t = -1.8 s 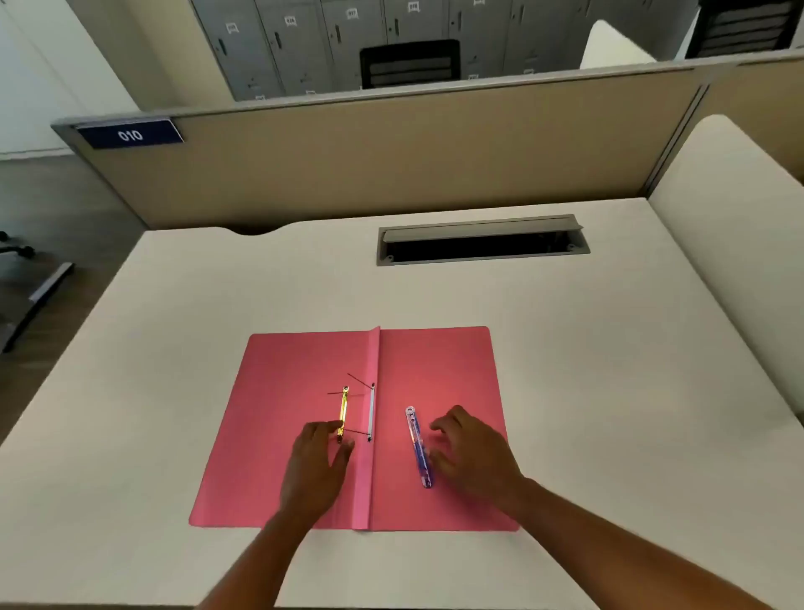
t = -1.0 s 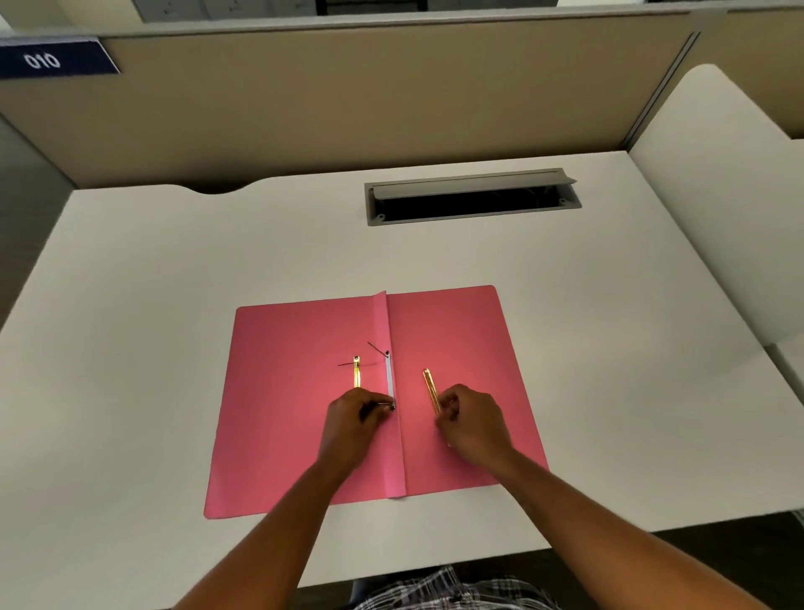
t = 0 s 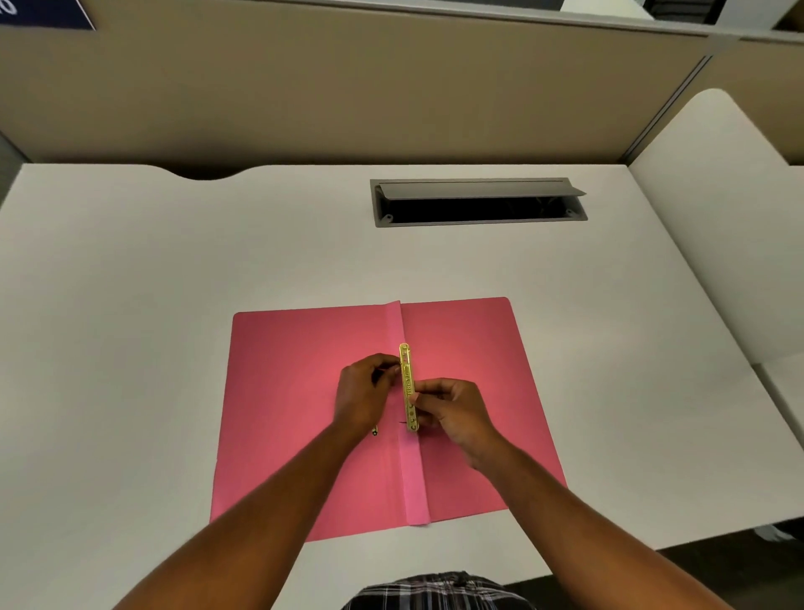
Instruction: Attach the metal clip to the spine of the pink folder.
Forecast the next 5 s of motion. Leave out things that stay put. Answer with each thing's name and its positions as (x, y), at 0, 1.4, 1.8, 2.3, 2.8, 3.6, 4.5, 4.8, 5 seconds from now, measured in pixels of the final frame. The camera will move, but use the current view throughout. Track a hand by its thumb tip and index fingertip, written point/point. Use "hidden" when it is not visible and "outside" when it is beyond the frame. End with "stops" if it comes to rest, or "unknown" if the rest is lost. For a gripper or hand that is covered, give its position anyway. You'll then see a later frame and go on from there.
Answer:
left hand: (392, 372)/(401, 362) (396, 370)/(400, 352) (405, 434)/(410, 420) (409, 428)/(414, 426) (410, 419)/(415, 416) (403, 426)/(408, 408) (406, 425)/(403, 388) (411, 434)/(406, 391) (412, 434)/(406, 391)

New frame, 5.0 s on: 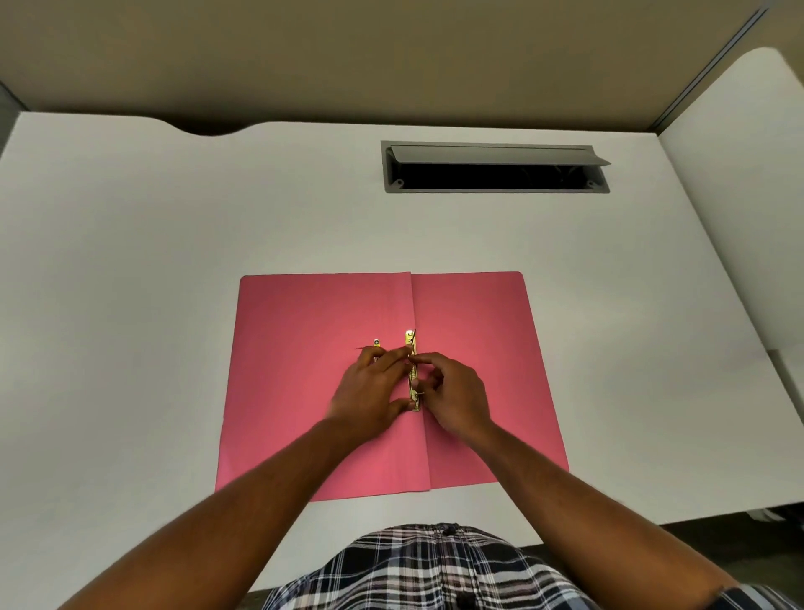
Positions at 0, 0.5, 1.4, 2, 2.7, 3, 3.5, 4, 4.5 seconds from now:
right hand: (413, 382)/(410, 357) (408, 340)/(408, 329) (412, 332)/(410, 328) (411, 331)/(411, 323) (439, 316)/(436, 310) (424, 384)/(430, 402) (428, 419)/(422, 412) (420, 418)/(416, 410) (428, 424)/(422, 412)

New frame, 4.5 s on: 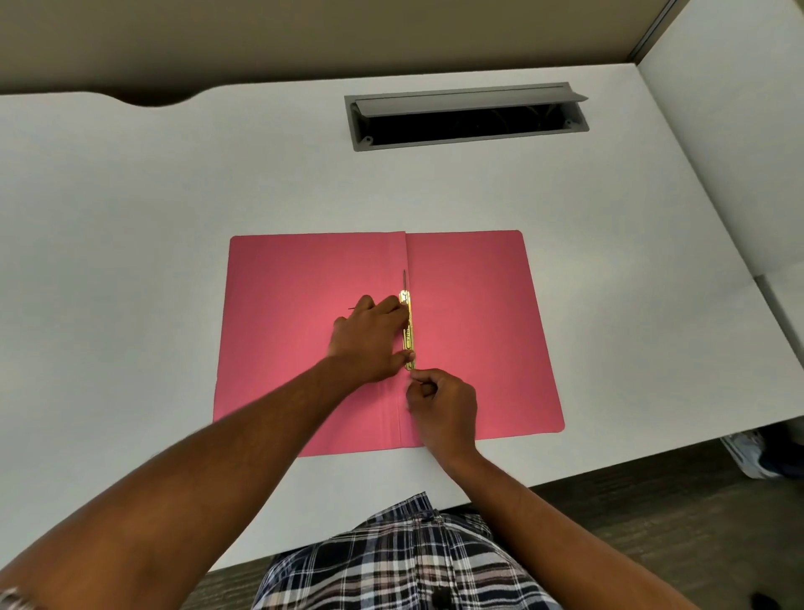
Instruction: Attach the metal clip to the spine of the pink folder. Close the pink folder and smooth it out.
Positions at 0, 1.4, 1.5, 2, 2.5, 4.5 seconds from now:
pink folder: (389, 338) (389, 338) (389, 338) (389, 338) (395, 344) (482, 330)
left hand: (412, 356)/(403, 320) (415, 373)/(402, 326) (414, 374)/(402, 326) (361, 368)/(351, 328) (275, 405)/(217, 383) (439, 388)/(414, 327)
right hand: (418, 382)/(411, 372) (419, 389)/(423, 389) (421, 391)/(427, 391) (483, 353)/(491, 345) (413, 369)/(406, 320) (545, 320)/(544, 332)

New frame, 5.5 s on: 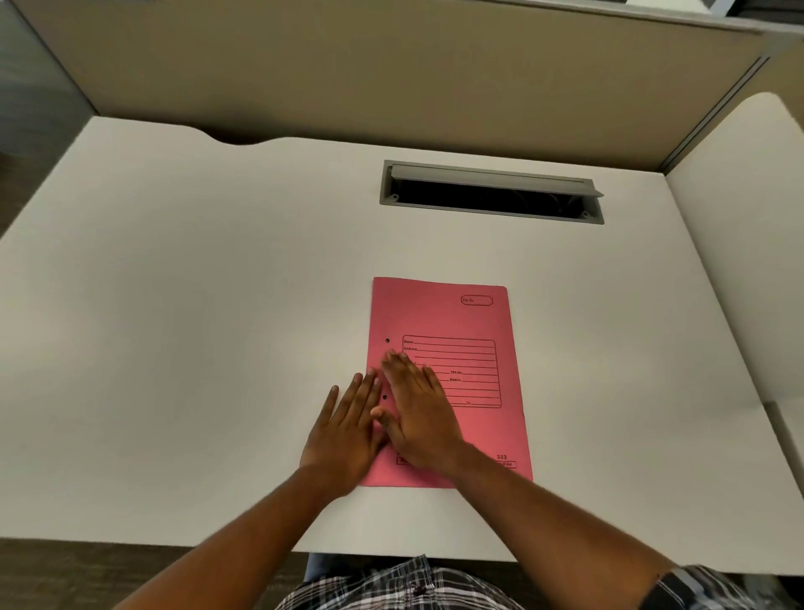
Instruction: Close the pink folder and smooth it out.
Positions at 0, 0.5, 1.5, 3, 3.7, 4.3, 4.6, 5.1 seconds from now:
pink folder: (445, 380) (440, 373) (437, 373) (358, 336) (310, 235) (309, 201) (309, 201) (310, 190)
left hand: (387, 428)/(377, 381) (393, 423)/(379, 377) (383, 420)/(362, 379) (287, 328)/(299, 331) (246, 232)/(247, 213) (267, 215)/(260, 192) (269, 238)/(265, 202) (274, 225)/(268, 191)
right hand: (375, 403)/(386, 358) (355, 341)/(375, 305) (425, 341)/(443, 313) (415, 337)/(415, 332) (367, 245)/(377, 234) (351, 213)/(377, 199) (342, 224)/(361, 208) (344, 216)/(362, 198)

